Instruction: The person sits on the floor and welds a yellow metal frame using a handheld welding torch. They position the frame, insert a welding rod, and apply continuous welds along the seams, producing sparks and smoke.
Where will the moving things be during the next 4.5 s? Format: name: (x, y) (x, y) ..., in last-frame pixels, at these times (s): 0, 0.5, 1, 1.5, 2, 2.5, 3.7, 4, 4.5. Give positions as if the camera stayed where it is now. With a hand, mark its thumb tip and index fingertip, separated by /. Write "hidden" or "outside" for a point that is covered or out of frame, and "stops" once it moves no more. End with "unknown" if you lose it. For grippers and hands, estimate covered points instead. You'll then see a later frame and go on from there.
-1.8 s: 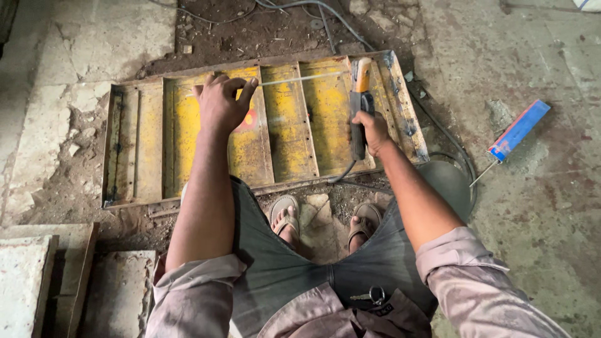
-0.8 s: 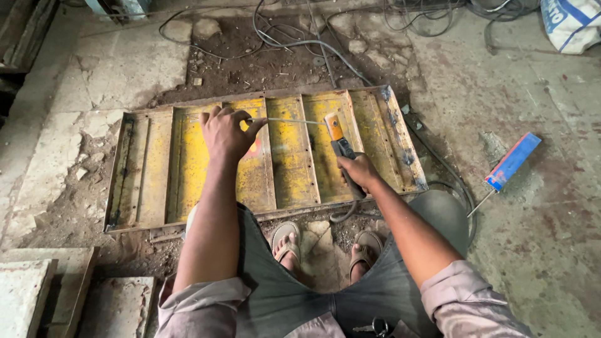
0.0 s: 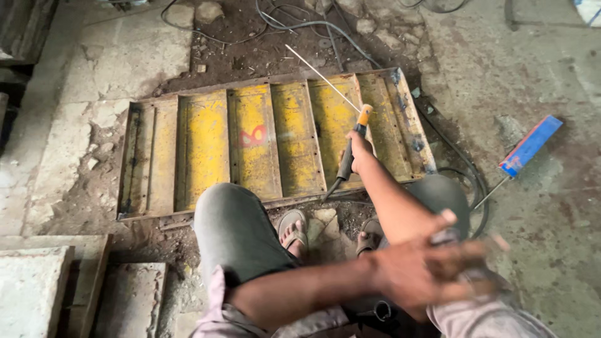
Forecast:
black and orange welding electrode holder: (354, 143) (339, 139) (324, 140) (340, 165) (283, 166) (221, 183) (177, 218) stops
thin welding rod: (323, 78) (321, 103) (298, 123) (313, 125) (242, 134) (169, 176) (133, 214) (131, 213) (121, 213)
left hand: (428, 324)/(495, 280) (351, 140)/(341, 144) (334, 142)/(317, 145) (321, 165)/(327, 171) (256, 170)/(280, 172) (204, 188)/(223, 192) (190, 220)/(192, 234) stops
right hand: (345, 131)/(346, 140) (326, 152)/(336, 145) (262, 320)/(239, 303) (328, 158)/(324, 163) (270, 179)/(286, 164) (216, 201)/(230, 201) (178, 243)/(190, 215) (183, 232)/(195, 211) (181, 239)/(195, 215)

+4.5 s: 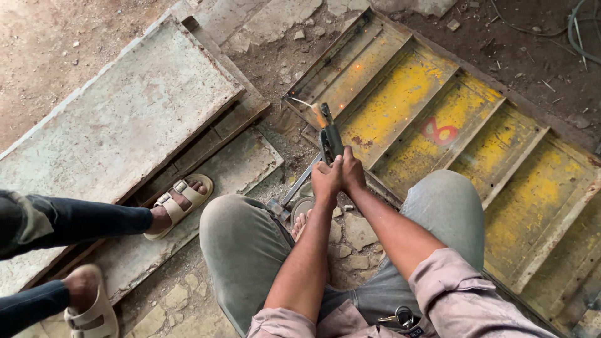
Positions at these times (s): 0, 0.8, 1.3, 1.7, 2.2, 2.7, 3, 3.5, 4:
black and orange welding electrode holder: (331, 140) (328, 144) (327, 143) (327, 143) (328, 142) (344, 139) (331, 140) (327, 143) (327, 141)
thin welding rod: (300, 101) (303, 104) (298, 103) (298, 102) (302, 102) (319, 102) (308, 101) hidden hidden
left hand: (340, 155)/(330, 168) (339, 154)/(328, 161) (339, 155)/(322, 162) (338, 155)/(322, 162) (338, 154)/(323, 159) (344, 154)/(328, 158) (344, 153)/(323, 160) stops

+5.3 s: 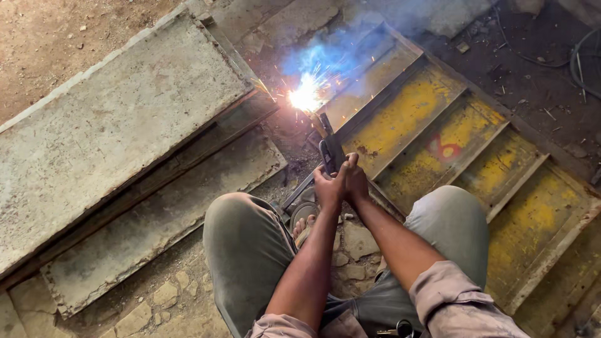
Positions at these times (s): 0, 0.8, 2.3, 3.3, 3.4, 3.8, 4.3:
black and orange welding electrode holder: (332, 149) (332, 149) (342, 149) (399, 143) (403, 143) (404, 143) (452, 158)
thin welding rod: hidden hidden (319, 107) (382, 102) (388, 102) (387, 103) (443, 114)
left hand: (347, 162)/(325, 165) (349, 162)/(327, 165) (357, 167)/(331, 167) (405, 171)/(379, 154) (408, 171)/(383, 153) (408, 168)/(387, 157) (451, 180)/(434, 168)
right hand: (327, 170)/(349, 156) (326, 171)/(350, 155) (330, 173)/(362, 156) (377, 160)/(404, 161) (381, 160)/(407, 162) (382, 160)/(414, 160) (427, 169)/(461, 176)

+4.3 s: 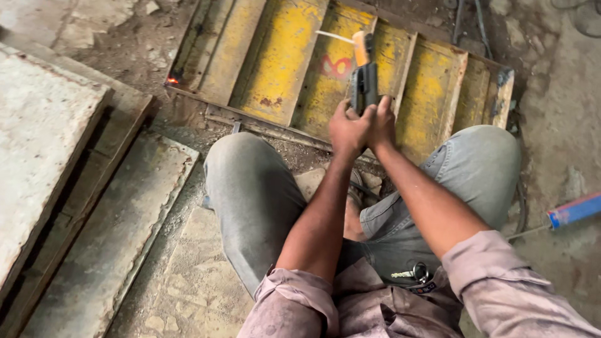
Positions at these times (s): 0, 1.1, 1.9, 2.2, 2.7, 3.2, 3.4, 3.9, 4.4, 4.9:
black and orange welding electrode holder: (364, 81) (479, 125) (416, 126) (422, 117) (417, 115) (430, 124) (433, 122) (433, 123) (485, 145) (498, 173)
left hand: (374, 105)/(352, 100) (498, 136)/(473, 116) (430, 140)/(407, 139) (435, 135)/(410, 130) (427, 137)/(401, 129) (442, 142)/(419, 134) (445, 141)/(421, 132) (444, 144)/(421, 137) (473, 170)/(441, 157) (478, 204)/(460, 187)
right hand: (346, 104)/(380, 95) (481, 122)/(504, 120) (394, 141)/(431, 127) (399, 133)/(435, 126) (390, 134)/(423, 131) (406, 135)/(436, 137) (409, 134)/(440, 134) (404, 137)/(430, 142) (471, 174)/(514, 152) (476, 188)/(522, 180)

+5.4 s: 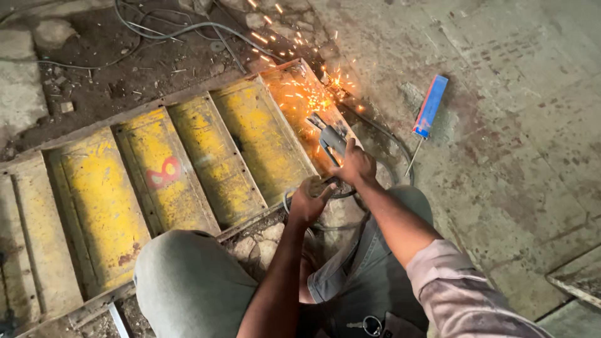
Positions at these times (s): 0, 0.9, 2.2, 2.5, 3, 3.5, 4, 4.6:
black and orange welding electrode holder: (332, 140) (330, 149) (329, 151) (329, 150) (329, 150) (329, 149) (425, 124) hidden
thin welding rod: hidden hidden hidden hidden hidden hidden (394, 73) (423, 194)
left hand: (335, 188)/(318, 179) (339, 193)/(322, 182) (339, 197)/(322, 186) (339, 196)/(320, 184) (338, 197)/(323, 184) (338, 196)/(322, 182) (335, 198)/(315, 188) (313, 215)/(293, 205)
right hand: (331, 169)/(353, 140) (336, 179)/(351, 148) (336, 176)/(349, 149) (336, 176)/(348, 151) (337, 176)/(348, 148) (332, 174)/(348, 148) (436, 149)/(452, 122) (405, 222)/(426, 223)

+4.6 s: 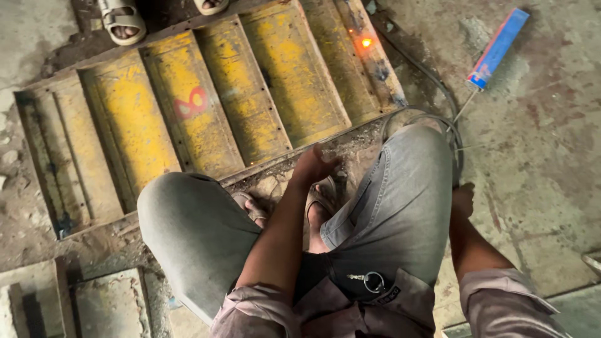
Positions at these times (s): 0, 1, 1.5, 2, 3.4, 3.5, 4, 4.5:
left hand: (343, 160)/(322, 148) (289, 115)/(280, 120) (266, 128)/(262, 134) (272, 137)/(270, 141) (273, 132)/(268, 137) stops
right hand: (444, 180)/(468, 183) (304, 93)/(311, 87) (273, 132)/(282, 127) (273, 146)/(285, 140) (269, 146)/(279, 140) stops

